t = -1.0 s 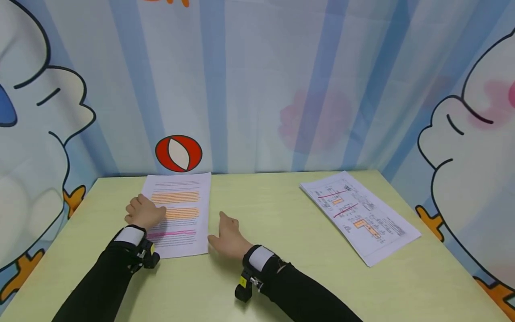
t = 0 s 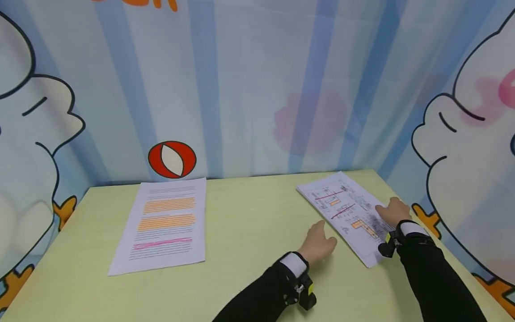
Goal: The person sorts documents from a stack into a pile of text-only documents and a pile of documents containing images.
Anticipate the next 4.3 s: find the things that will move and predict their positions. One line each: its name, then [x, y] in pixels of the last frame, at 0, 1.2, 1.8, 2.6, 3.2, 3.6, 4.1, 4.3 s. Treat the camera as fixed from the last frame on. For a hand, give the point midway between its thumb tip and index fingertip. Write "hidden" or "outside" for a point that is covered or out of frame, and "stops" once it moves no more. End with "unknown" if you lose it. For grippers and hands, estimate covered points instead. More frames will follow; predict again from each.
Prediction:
diagram sheet with orange shapes and red lines: [354, 216] [354, 214] [332, 170] [258, 190] [258, 213] stops
left hand: [322, 223] [336, 224] [303, 198] [232, 190] [229, 205] [232, 208] [232, 207] [236, 201]
right hand: [375, 202] [375, 204] [364, 173] [290, 191] [289, 205] [288, 210] [289, 209] [298, 199]

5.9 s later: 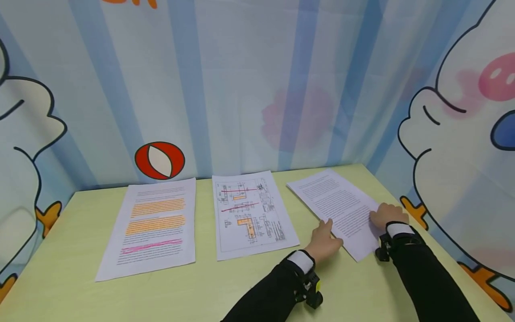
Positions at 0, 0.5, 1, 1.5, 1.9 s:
plain text sheet: [343, 211] [343, 211] [342, 207] [339, 195] [318, 154]
left hand: [330, 224] [331, 225] [323, 221] [319, 215] [293, 189]
right hand: [369, 213] [367, 206] [367, 199] [368, 186] [352, 168]

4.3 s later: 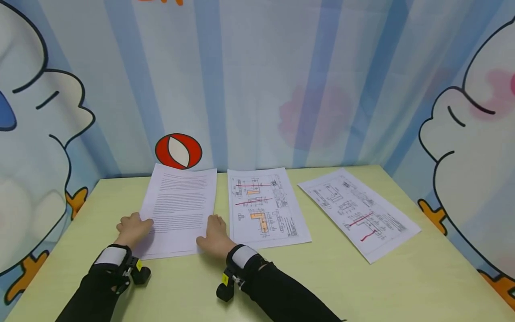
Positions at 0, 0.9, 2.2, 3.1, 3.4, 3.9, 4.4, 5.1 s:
diagram sheet with red lines: [358, 212] [358, 212] [358, 212] [348, 200] [321, 170] [264, 178] [261, 200] hidden
left hand: [151, 219] [150, 224] [332, 220] [323, 217] [288, 192] [233, 181] [231, 199] unknown
right hand: [209, 223] [212, 222] [380, 196] [367, 198] [350, 176] [297, 179] [291, 192] unknown

